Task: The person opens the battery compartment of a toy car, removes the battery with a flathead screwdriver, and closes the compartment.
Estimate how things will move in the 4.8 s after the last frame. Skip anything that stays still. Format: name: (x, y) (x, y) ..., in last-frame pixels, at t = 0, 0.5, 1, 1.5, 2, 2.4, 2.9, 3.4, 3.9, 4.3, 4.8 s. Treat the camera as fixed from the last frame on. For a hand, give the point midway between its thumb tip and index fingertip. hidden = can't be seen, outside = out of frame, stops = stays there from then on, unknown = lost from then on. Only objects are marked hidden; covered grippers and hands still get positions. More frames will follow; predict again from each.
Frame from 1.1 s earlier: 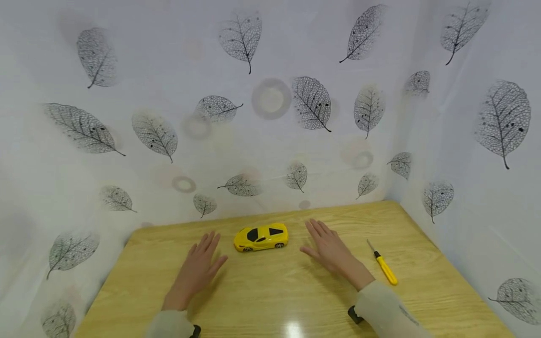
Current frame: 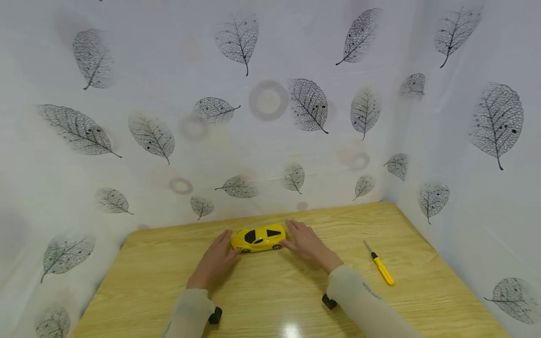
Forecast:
yellow toy car: (259, 238) (260, 238) (261, 240) (261, 245) (262, 249) (263, 253) (264, 257) (266, 264) (266, 268) (267, 271) (268, 274)
left hand: (236, 241) (239, 241) (241, 244) (241, 249) (242, 255) (242, 259) (243, 263) (244, 270) (244, 275) stops
right hand: (282, 231) (279, 235) (279, 236) (281, 242) (282, 246) (283, 250) (285, 256) (287, 261) (288, 266) (289, 270) (290, 271)

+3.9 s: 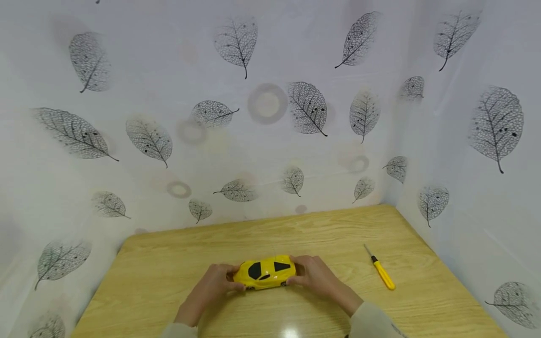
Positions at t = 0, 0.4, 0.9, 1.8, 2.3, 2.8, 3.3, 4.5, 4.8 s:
yellow toy car: (265, 272) (266, 275) (267, 278) (267, 279) (267, 279) (267, 279) (266, 281) (265, 284) (265, 285)

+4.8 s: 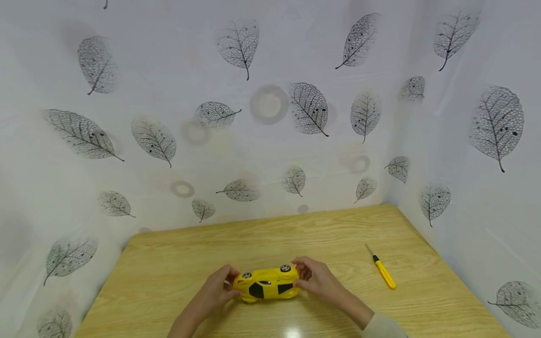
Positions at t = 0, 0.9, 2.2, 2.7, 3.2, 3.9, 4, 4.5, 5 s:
yellow toy car: (266, 284) (266, 288) (269, 299) (265, 300) stops
left hand: (241, 287) (240, 296) (241, 303) (241, 302) (243, 302) stops
right hand: (292, 277) (291, 289) (296, 302) (291, 301) (289, 296) (289, 303) (289, 303) (289, 303) (271, 287)

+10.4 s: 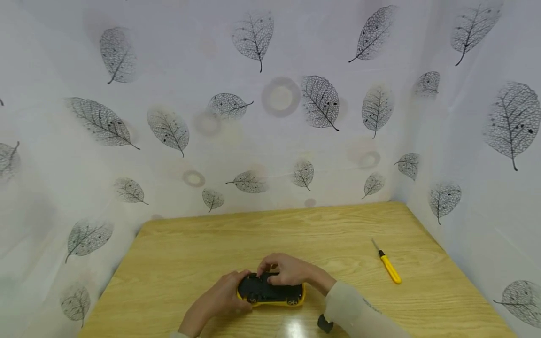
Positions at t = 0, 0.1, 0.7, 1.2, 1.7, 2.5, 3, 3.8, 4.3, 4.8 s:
black battery cover: (271, 287) (272, 286) (270, 279) (271, 269) (292, 254) (335, 235) (344, 237) stops
right hand: (262, 280) (262, 278) (262, 272) (269, 256) (292, 241) (337, 224) (347, 227) (345, 232) stops

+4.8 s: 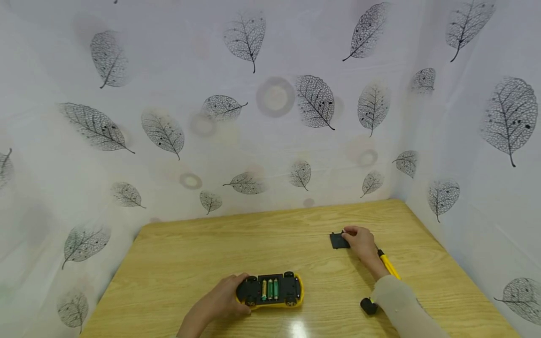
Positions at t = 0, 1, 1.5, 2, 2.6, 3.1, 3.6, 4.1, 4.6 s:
right hand: (344, 232) (344, 232) (344, 230) (355, 231) (389, 249) (390, 263) (387, 268) stops

